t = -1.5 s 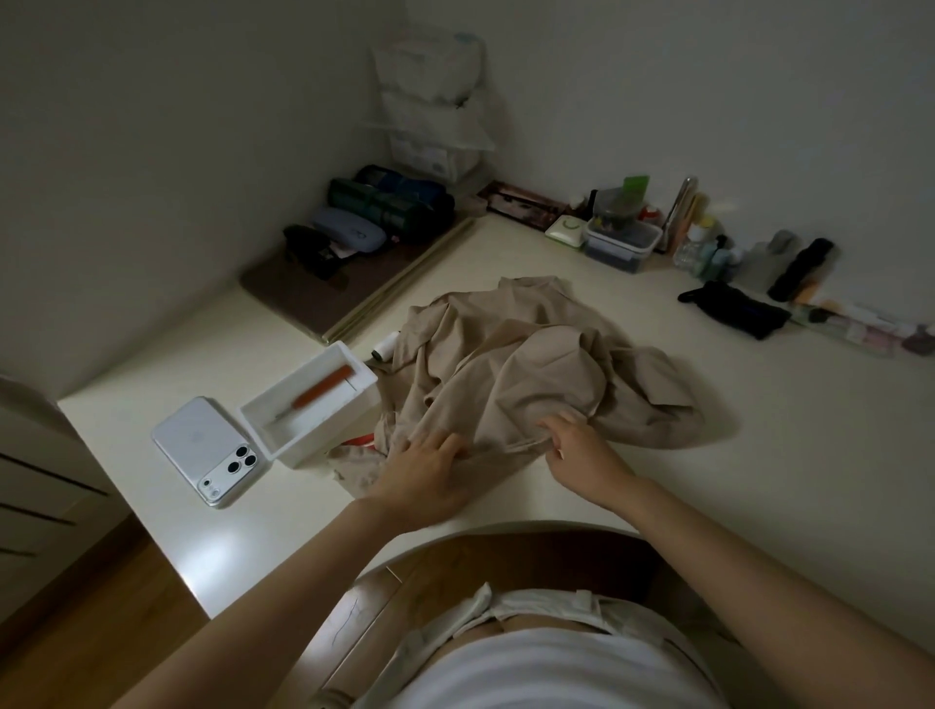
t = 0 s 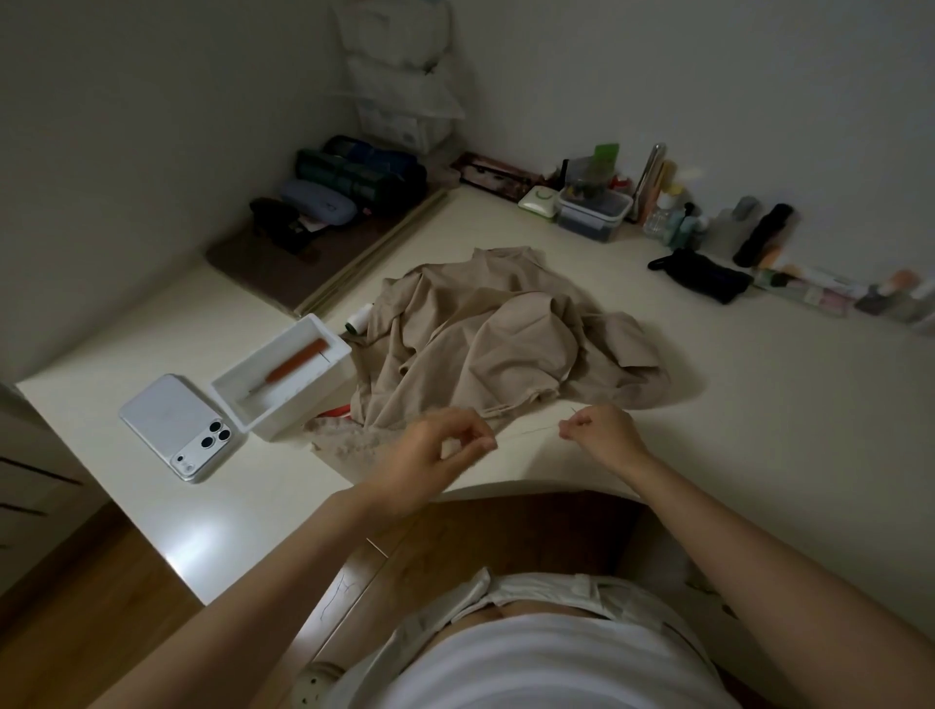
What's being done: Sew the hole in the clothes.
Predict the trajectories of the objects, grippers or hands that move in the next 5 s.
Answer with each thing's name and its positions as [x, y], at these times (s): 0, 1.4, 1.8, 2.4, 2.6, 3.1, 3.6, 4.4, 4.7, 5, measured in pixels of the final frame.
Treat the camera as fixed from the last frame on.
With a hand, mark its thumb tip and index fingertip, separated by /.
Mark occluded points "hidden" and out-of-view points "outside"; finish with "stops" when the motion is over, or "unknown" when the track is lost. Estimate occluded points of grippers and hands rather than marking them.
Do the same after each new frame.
sewing needle with white thread: [552, 427] [464, 416] [462, 420] [459, 423] [455, 423] [444, 405] [446, 394] [448, 380] [459, 348] [476, 346]
left hand: [498, 440]/[497, 447] [438, 416]/[435, 425] [437, 413]/[437, 419] [442, 414]/[441, 423] [449, 419]/[449, 428] [434, 396]/[438, 402] [439, 388]/[444, 395] [452, 399]/[454, 405] [433, 434]/[436, 432] [466, 399]/[472, 384]
right hand: [558, 423]/[560, 439] [489, 411]/[470, 410] [470, 420]/[464, 426] [464, 426]/[463, 434] [462, 424]/[461, 432] [450, 409]/[443, 413] [447, 394]/[445, 406] [443, 378]/[444, 383] [468, 343]/[456, 342] [479, 327]/[465, 330]

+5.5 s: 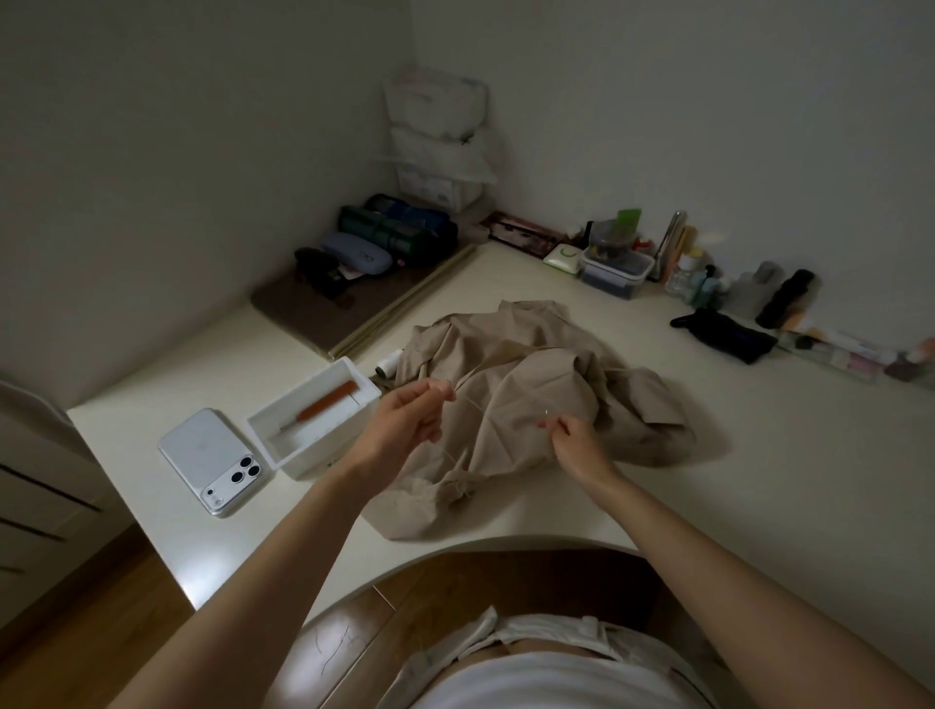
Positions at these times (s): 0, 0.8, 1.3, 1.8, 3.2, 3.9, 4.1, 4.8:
sewing needle with white thread: [546, 417] [556, 438] [562, 444] [545, 436] [503, 481] [504, 486] [501, 487] [481, 460]
left hand: [449, 387]/[457, 404] [458, 398]/[469, 412] [474, 398]/[483, 414] [444, 421]/[450, 404] [460, 494]/[460, 492] [464, 502]/[453, 502] [468, 497]/[468, 499] [467, 481]/[475, 484]
right hand: [547, 414]/[533, 426] [532, 438]/[530, 450] [547, 441]/[543, 464] [545, 434]/[551, 456] [505, 482]/[503, 485] [501, 498]/[508, 504] [498, 500]/[500, 503] [487, 461]/[480, 462]

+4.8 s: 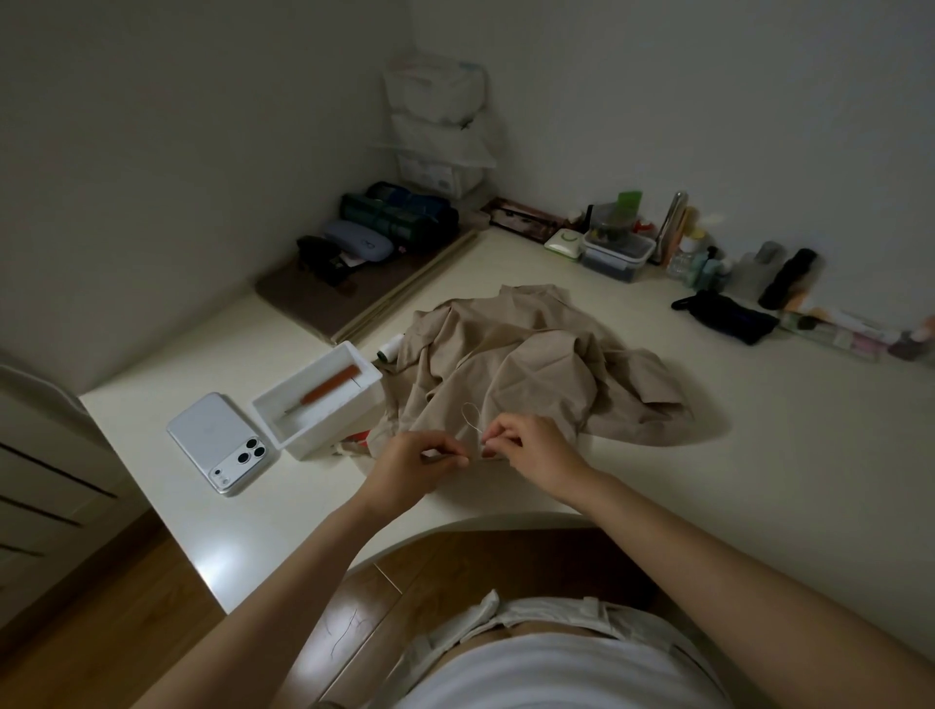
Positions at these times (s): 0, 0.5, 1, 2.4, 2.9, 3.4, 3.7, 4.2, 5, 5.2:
sewing needle with white thread: [479, 439] [479, 443] [471, 449] [451, 423] [473, 424] [472, 427] [463, 427] [543, 456] [473, 430] [514, 461]
left hand: [465, 458]/[472, 460] [454, 448]/[457, 445] [460, 453]/[458, 449] [456, 425]/[465, 437] [445, 416]/[447, 428] [449, 416]/[452, 429] [452, 417]/[453, 431] [444, 408]/[444, 422] stops
right hand: [485, 439]/[478, 440] [481, 443]/[477, 451] [473, 449]/[468, 457] [452, 424]/[451, 415] [476, 424]/[471, 441] [471, 441]/[476, 424] [462, 424]/[468, 430] [550, 471]/[559, 478] [470, 431]/[473, 439] [510, 468]/[513, 479]

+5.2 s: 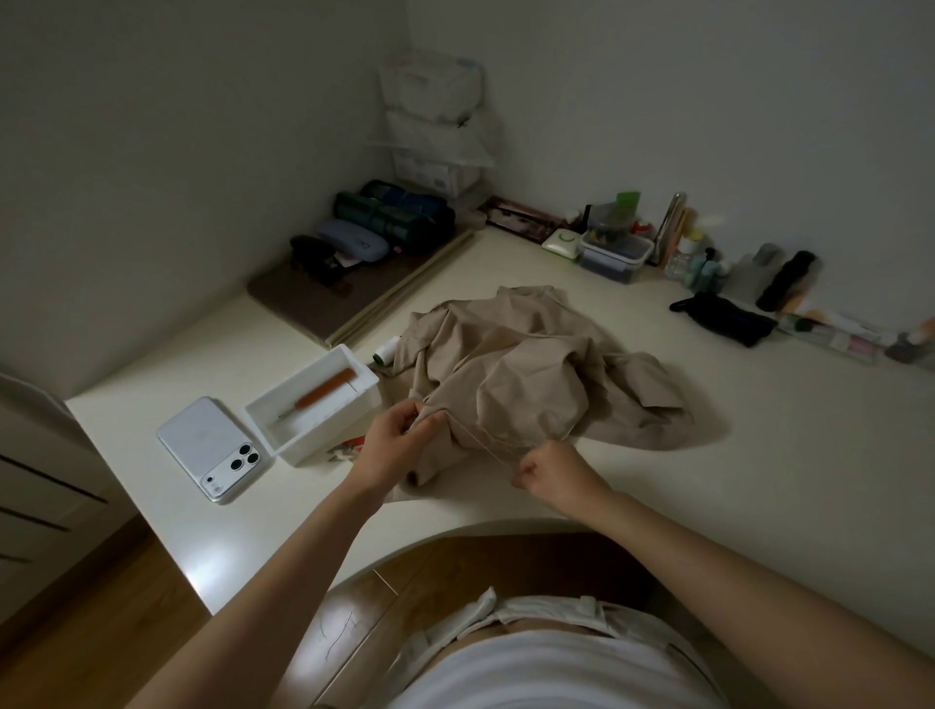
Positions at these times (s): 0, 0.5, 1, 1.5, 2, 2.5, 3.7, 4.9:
sewing needle with white thread: [514, 466] [466, 425] [497, 462] [490, 412] [478, 406] [488, 404] [474, 428] [452, 399]
left hand: [443, 410]/[441, 427] [450, 413]/[451, 427] [439, 406]/[440, 421] [451, 414]/[455, 434] [457, 428]/[455, 422] [459, 424]/[457, 428] [447, 419]/[450, 424] [449, 401]/[455, 403]
right hand: [510, 474]/[513, 485] [462, 428]/[468, 413] [495, 460]/[498, 472] [498, 403]/[487, 421] [484, 394]/[475, 409] [497, 399]/[485, 407] [478, 434]/[478, 441] [466, 422]/[460, 429]

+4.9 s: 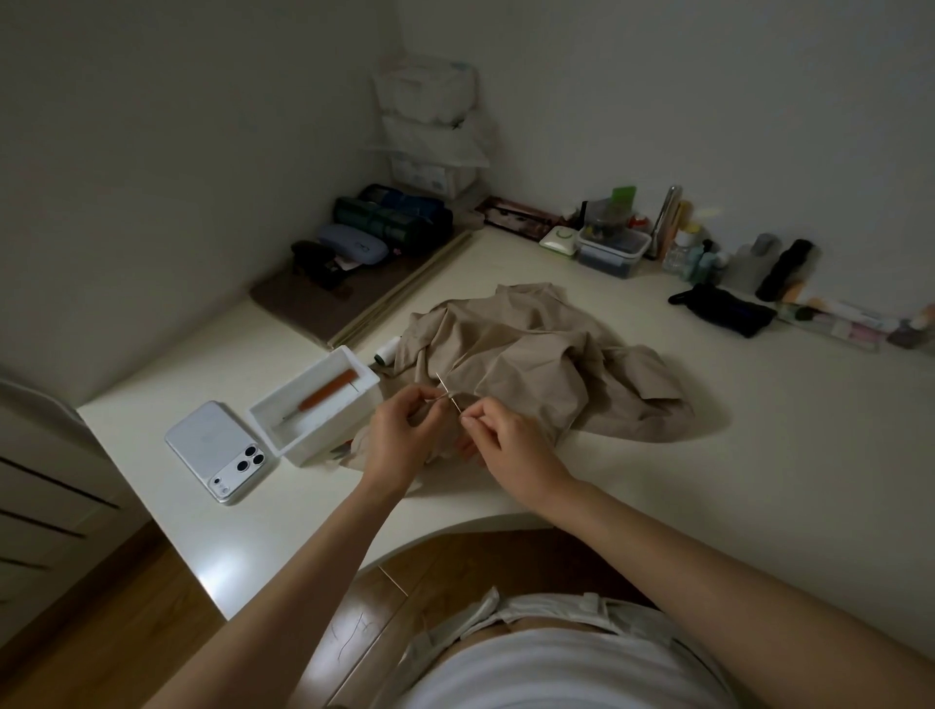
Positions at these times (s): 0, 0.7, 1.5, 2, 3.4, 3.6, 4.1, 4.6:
sewing needle with white thread: [450, 395] [471, 416] [513, 369] [556, 395] [553, 416] [533, 410] [488, 408] [522, 420]
left hand: [447, 398]/[453, 399] [467, 420]/[473, 422] [462, 457]/[470, 428] [470, 395]/[494, 407] [452, 406]/[467, 418] [469, 395]/[480, 418] [471, 421]/[478, 435] [457, 409]/[466, 427]
right hand: [464, 418]/[459, 425] [473, 402]/[468, 411] [507, 370]/[501, 380] [562, 380]/[551, 386] [545, 412]/[543, 438] [547, 392]/[527, 409] [489, 393]/[488, 427] [530, 413]/[517, 432]

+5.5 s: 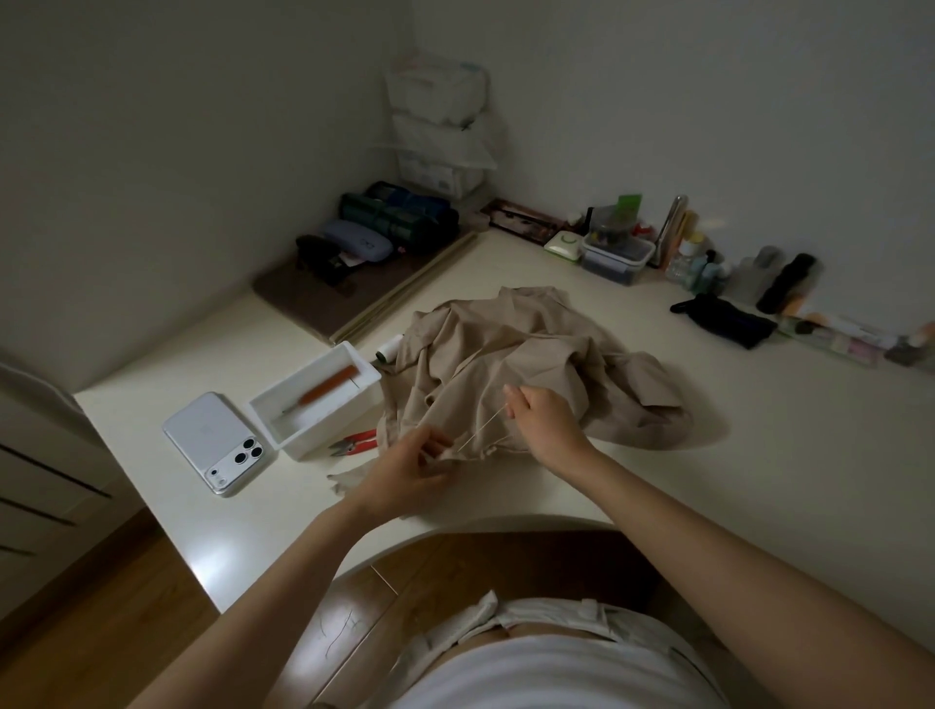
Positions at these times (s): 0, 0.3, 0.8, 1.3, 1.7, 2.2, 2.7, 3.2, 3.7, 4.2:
sewing needle with white thread: [507, 395] [524, 387] [488, 401] [472, 425] [463, 437] [456, 445] [454, 439] [456, 423] [453, 427] [453, 430]
left hand: [452, 465]/[454, 441] [451, 469]/[443, 464] [444, 447]/[443, 450] [443, 450]/[442, 452] [441, 447]/[443, 452] [438, 447]/[442, 458] [445, 437]/[454, 451] [432, 435]/[425, 432] [437, 438]/[439, 440] [431, 438]/[433, 448]
right hand: [507, 380]/[510, 420] [525, 383]/[528, 421] [494, 389]/[484, 406] [478, 417]/[463, 421] [472, 429]/[462, 438] [463, 432]/[455, 446] [461, 434]/[451, 441] [465, 423]/[454, 429] stops

